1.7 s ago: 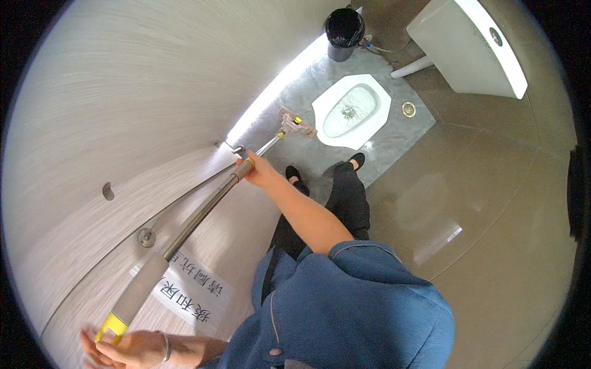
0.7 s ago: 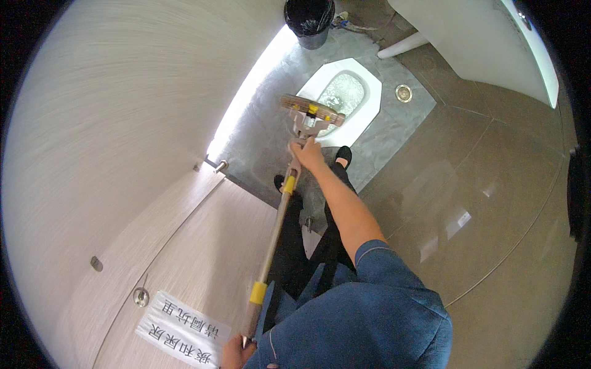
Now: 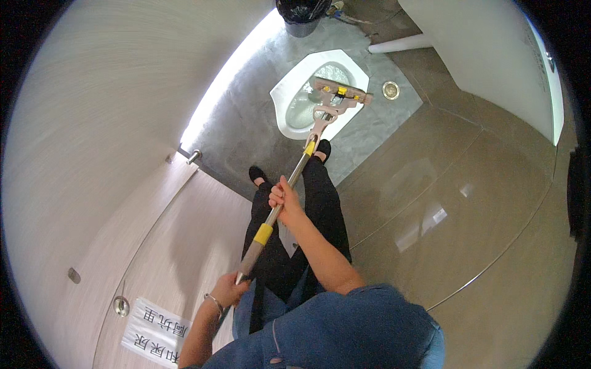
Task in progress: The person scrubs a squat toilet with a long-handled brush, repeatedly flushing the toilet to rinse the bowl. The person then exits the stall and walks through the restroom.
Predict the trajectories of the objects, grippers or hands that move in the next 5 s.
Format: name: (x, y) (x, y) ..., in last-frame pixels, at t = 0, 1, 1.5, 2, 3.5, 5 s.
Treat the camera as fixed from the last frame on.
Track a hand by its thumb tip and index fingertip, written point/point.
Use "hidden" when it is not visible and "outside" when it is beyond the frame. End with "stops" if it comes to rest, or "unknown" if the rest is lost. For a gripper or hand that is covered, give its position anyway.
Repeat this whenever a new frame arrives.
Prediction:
long-handled sponge mop with yellow trim: (271, 220) (256, 182) (263, 202) (269, 181) (262, 212) (264, 219)
left hand: (248, 287)/(242, 286) (210, 281)/(200, 282) (217, 305)/(207, 305) (229, 286)/(219, 288) (223, 311)/(213, 310) (219, 320)/(209, 320)
right hand: (281, 179)/(278, 189) (272, 155)/(266, 166) (277, 170)/(274, 179) (277, 158)/(276, 167) (278, 176)/(276, 186) (278, 187)/(277, 197)

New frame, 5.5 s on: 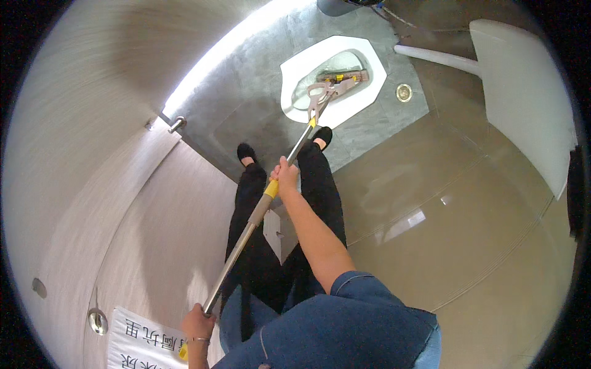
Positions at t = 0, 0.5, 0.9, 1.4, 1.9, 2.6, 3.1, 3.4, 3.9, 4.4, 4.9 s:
long-handled sponge mop with yellow trim: (272, 190) (273, 174) (273, 187) (277, 174) (268, 216) (281, 228) (307, 227) (300, 220) (297, 212) (290, 214) (287, 228)
left hand: (212, 316)/(201, 316) (228, 296)/(217, 300) (220, 316)/(213, 317) (234, 303)/(223, 304) (220, 337)/(206, 332) (265, 294)/(252, 295) (282, 321)/(266, 321) (281, 309)/(266, 309) (280, 278)/(270, 283) (271, 283)/(272, 277) (256, 309)/(253, 301)
right hand: (282, 157)/(282, 167) (281, 143)/(281, 151) (282, 154)/(282, 162) (282, 148)/(281, 155) (281, 175)/(280, 185) (308, 185)/(301, 198) (336, 102)/(347, 106) (306, 100)/(314, 108) (286, 145)/(293, 142) (283, 161)/(289, 155) (315, 104)/(323, 105)

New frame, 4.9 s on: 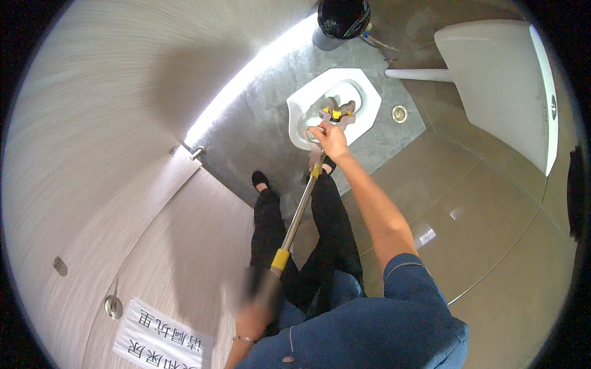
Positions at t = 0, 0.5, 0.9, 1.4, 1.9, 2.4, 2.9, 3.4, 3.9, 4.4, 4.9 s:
long-handled sponge mop with yellow trim: (292, 232) (304, 244) (300, 246) (285, 260) (337, 265) outside (485, 333) (523, 287) (529, 280) (524, 296) (511, 294)
left hand: (265, 308)/(262, 300) (274, 326)/(269, 319) (259, 333)/(249, 330) (239, 345)/(224, 345) outside outside outside (492, 353)/outside (501, 347)/outside (494, 363)/outside (475, 362)/outside
right hand: (312, 131)/(320, 132) (349, 138)/(358, 141) (345, 164)/(334, 169) (316, 189)/(300, 202) (335, 154)/(333, 164) (531, 133)/(542, 130) (533, 108)/(546, 102) stops

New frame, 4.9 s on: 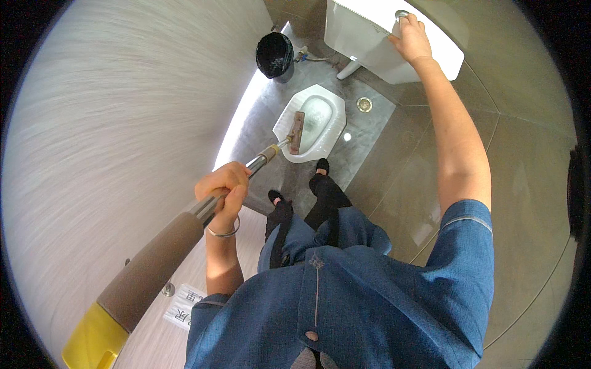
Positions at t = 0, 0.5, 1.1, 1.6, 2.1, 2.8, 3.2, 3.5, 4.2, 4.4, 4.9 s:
long-handled sponge mop with yellow trim: (263, 158) (250, 187) (233, 235) (232, 242) (228, 264) (261, 265) (259, 258) (261, 258) (285, 235) (277, 246) (271, 265)
left hand: (243, 187)/(233, 198) (229, 220)/(225, 229) (198, 269)/(204, 273) (206, 294)/(207, 295) (198, 343)/(190, 336) (201, 368)/(202, 359) (190, 356)/(191, 349) (193, 355)/(192, 349) (247, 339)/(242, 333) (229, 355)/(226, 347) (220, 368)/(217, 361)
right hand: (394, 36)/(400, 19) (395, 35)/(400, 19) (262, 197)/(251, 210) (244, 207)/(244, 209) (255, 208)/(257, 207) (296, 207)/(294, 207) (291, 206)/(290, 207) (290, 207)/(289, 209) (311, 178)/(307, 183) (303, 196)/(296, 201) (297, 211)/(292, 211)

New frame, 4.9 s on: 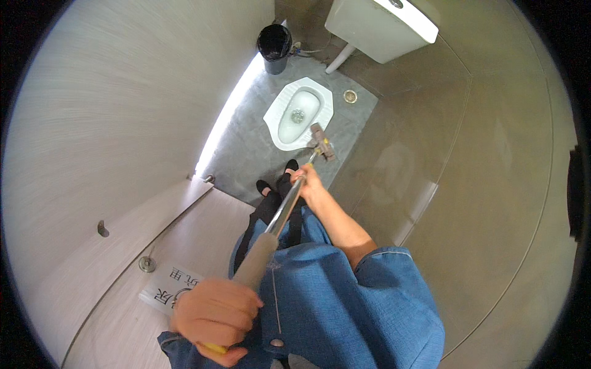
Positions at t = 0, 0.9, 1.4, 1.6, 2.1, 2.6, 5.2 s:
long-handled sponge mop with yellow trim: (295, 192) (290, 184) (280, 185) (293, 157) (304, 127) (300, 166) (208, 252)
left hand: (252, 346)/(241, 333) (262, 324)/(238, 309) (237, 341)/(221, 333) (270, 303)/(259, 299) (310, 230)/(305, 222) (279, 288)/(270, 280) unknown
right hand: (303, 164)/(297, 166) (300, 160)/(291, 165) (300, 155)/(298, 162) (303, 125)/(301, 130) (301, 110)/(301, 114) (306, 143)/(306, 148) (212, 248)/(211, 245)

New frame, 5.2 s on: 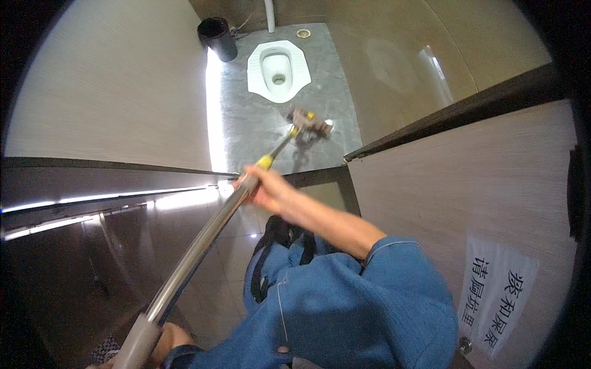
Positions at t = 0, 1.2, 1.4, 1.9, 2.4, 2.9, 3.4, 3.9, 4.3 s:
long-handled sponge mop with yellow trim: (248, 184) (219, 305) (208, 221) (223, 248) (251, 339) (281, 254) (231, 347) outside outside
right hand: (249, 163)/(248, 168) (220, 259)/(222, 258) (221, 168)/(221, 174) (225, 210)/(225, 214) (244, 282)/(243, 284) (296, 185)/(295, 190) (248, 285)/(250, 283) (260, 345)/(263, 342) outside

